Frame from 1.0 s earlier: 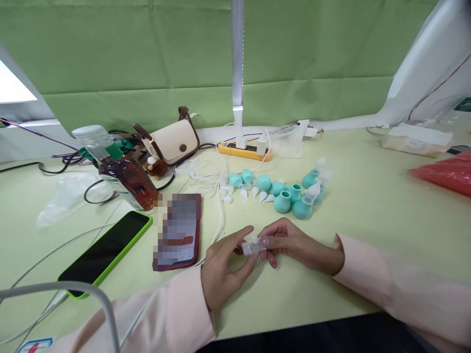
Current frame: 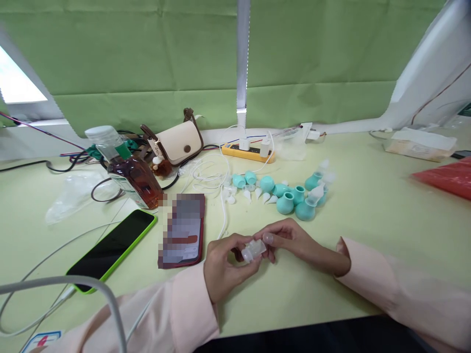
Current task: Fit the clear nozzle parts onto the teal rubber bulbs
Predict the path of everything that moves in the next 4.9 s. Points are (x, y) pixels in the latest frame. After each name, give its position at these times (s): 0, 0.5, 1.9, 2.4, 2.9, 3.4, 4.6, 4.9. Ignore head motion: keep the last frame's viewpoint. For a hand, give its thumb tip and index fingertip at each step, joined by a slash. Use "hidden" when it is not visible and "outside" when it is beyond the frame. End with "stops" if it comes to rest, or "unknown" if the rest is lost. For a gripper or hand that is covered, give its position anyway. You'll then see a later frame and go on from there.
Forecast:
clear plastic connector tube: (253, 250) (248, 239) (247, 246) (247, 259) (247, 262) (251, 265) (246, 259) (247, 262)
teal rubber bulb: (267, 184) hidden (277, 242) (274, 260) (272, 260) (269, 261) (272, 264) (269, 261)
left hand: (258, 257)/(255, 245) (250, 247)/(252, 232) (246, 255)/(249, 262) (244, 266)/(237, 271) (244, 270)/(239, 272) (246, 272)/(246, 275) (238, 241)/(237, 269) (239, 246)/(235, 272)
right hand: (262, 240)/(254, 247) (260, 196)/(252, 177) (277, 249)/(273, 234) (271, 275)/(267, 257) (267, 273)/(263, 256) (263, 262)/(260, 253) (254, 276)/(262, 265) (254, 276)/(259, 266)

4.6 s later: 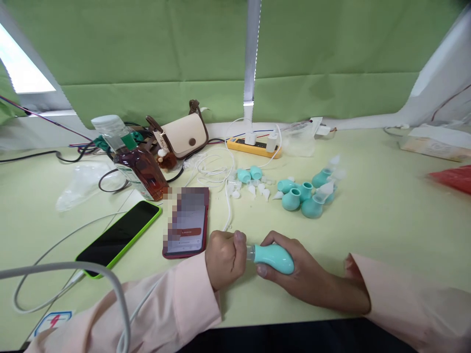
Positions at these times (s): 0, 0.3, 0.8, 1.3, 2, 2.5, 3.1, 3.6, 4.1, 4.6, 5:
clear plastic connector tube: (250, 253) (250, 256) (243, 243) (247, 228) (246, 222) (245, 222) (245, 219) (251, 229) (257, 238) (257, 238) (258, 243)
teal rubber bulb: (276, 259) (273, 255) (271, 241) (242, 234) (240, 235) (240, 237) (240, 233) (237, 240) (241, 246) (242, 247) (245, 252)
white nozzle tip: (252, 190) (252, 190) (252, 190) (252, 190) hidden hidden (249, 192) (263, 221) (268, 235) (267, 234) (267, 238)
left hand: (242, 235)/(240, 263) (243, 240)/(238, 265) (258, 243)/(246, 246) (254, 235)/(250, 215) (252, 234)/(250, 215) (251, 234)/(248, 213) (251, 231)/(248, 212) (256, 235)/(249, 224) (262, 246)/(261, 235) (261, 245)/(261, 233) (262, 250)/(265, 236)
right hand: (257, 269)/(266, 259) (258, 270)/(263, 260) (267, 263)/(261, 233) (273, 220)/(266, 201) (249, 198)/(243, 183) (254, 195)/(248, 188) (258, 201)/(247, 196) (268, 224)/(255, 207) (277, 239)/(257, 228) (266, 235)/(265, 238) (269, 241)/(268, 247)

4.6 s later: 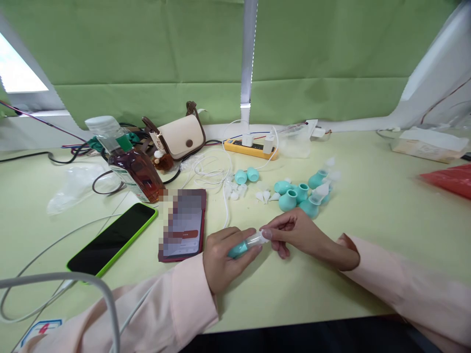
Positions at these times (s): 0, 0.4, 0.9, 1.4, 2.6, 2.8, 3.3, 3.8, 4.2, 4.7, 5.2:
clear plastic connector tube: (254, 240) (255, 245) (253, 243) (257, 239) (342, 214) (353, 194) stops
teal rubber bulb: (238, 250) (241, 255) (240, 252) (240, 251) (339, 237) (347, 207) stops
white nozzle tip: (263, 236) (264, 240) (260, 238) (268, 235) (346, 202) (359, 185) (364, 188) stops
left hand: (258, 247)/(258, 235) (259, 253)/(262, 238) (256, 252)/(260, 235) (257, 247)/(256, 218) (253, 245)/(263, 247) (251, 242)/(262, 241) (249, 241)/(259, 243) (249, 240)/(259, 239) (249, 242)/(259, 243) (249, 243)/(260, 246) (250, 242)/(259, 242)
right hand: (263, 238)/(262, 240) (266, 243)/(265, 250) (260, 241)/(262, 245) (265, 230)/(271, 241) (330, 199)/(344, 208) (347, 180)/(359, 187) (342, 173)/(357, 183) (287, 193)/(283, 183) (265, 185)/(263, 188) (259, 188)/(258, 183) (262, 182)/(260, 182)

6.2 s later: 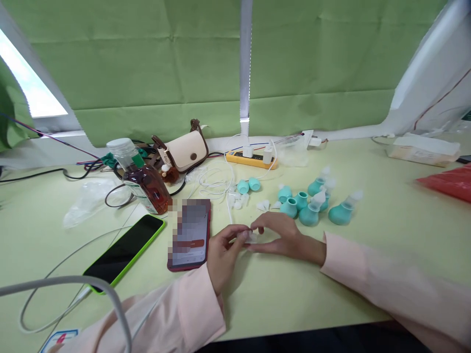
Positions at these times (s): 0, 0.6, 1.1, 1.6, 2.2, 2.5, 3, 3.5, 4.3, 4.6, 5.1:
clear plastic connector tube: (250, 236) (247, 243) (250, 243) (250, 244) (252, 243) (251, 243) (251, 243) (255, 245) stops
left hand: (249, 233)/(251, 230) (255, 246)/(257, 241) (256, 248)/(253, 239) (259, 249)/(257, 241) (258, 248)/(255, 243) (257, 248)/(255, 243) (256, 248)/(254, 243) (258, 251)/(259, 248) (259, 253)/(262, 241) stops
right hand: (254, 241)/(254, 229) (259, 214)/(263, 214) (264, 212)/(265, 215) (263, 239)/(259, 237) (265, 245)/(262, 241) (264, 246)/(260, 246) (264, 245)/(259, 245) (264, 254)/(253, 235) (267, 256)/(255, 237) (267, 253)/(256, 237) (267, 259)/(255, 240)

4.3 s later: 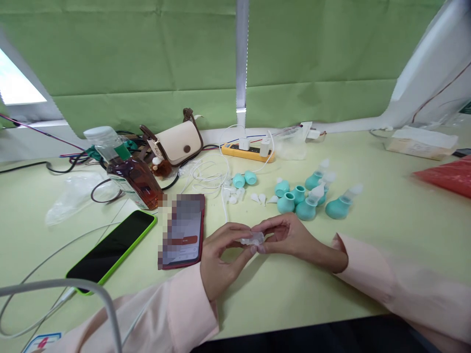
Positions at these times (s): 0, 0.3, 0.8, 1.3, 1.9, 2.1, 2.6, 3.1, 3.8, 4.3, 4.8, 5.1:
clear plastic connector tube: (251, 240) (251, 240) (250, 242) (246, 245) (243, 240) (243, 239) (244, 239) (243, 231) (244, 233) (247, 232) (246, 234) (246, 235)
small white valve plug: (256, 241) (255, 243) (253, 245) (250, 248) hidden hidden hidden hidden hidden (242, 227) stops
teal rubber bulb: (238, 180) (238, 180) (238, 180) (238, 180) (238, 180) (238, 180) (238, 180) (234, 178) (258, 229) (274, 225) (273, 230) (272, 231)
left hand: (253, 251)/(256, 239) (252, 252)/(257, 238) (253, 252)/(256, 239) (253, 246)/(251, 233) (253, 247)/(249, 233) (252, 247)/(248, 234) (255, 246)/(249, 231) (250, 239)/(244, 216) (248, 242)/(238, 233) (247, 234)/(249, 227) (248, 234)/(250, 231) (252, 238)/(250, 230)
right hand: (261, 254)/(250, 233) (262, 251)/(251, 234) (262, 257)/(250, 237) (256, 256)/(250, 242) (245, 209)/(238, 185) (237, 199)/(230, 179) (231, 188)/(234, 183) (239, 185)/(232, 181) (268, 236)/(266, 217) (284, 234)/(275, 217) (285, 247)/(278, 224) (281, 245)/(273, 224)

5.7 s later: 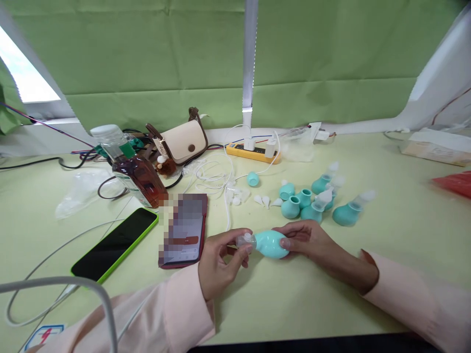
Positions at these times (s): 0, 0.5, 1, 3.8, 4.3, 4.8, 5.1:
clear plastic connector tube: (246, 242) (248, 245) (244, 241) (241, 235) (242, 233) (241, 227) (242, 228)
teal rubber bulb: (272, 244) (275, 249) (269, 247) (229, 250) (229, 249) (232, 246) (233, 245)
left hand: (253, 248)/(254, 237) (253, 253)/(257, 239) (253, 252)/(253, 234) (247, 244)/(247, 238) (247, 242)/(248, 236) (244, 236)/(247, 225) (246, 237)/(250, 230)
right hand: (279, 244)/(271, 236) (280, 240)/(264, 240) (281, 264)/(271, 235) unknown

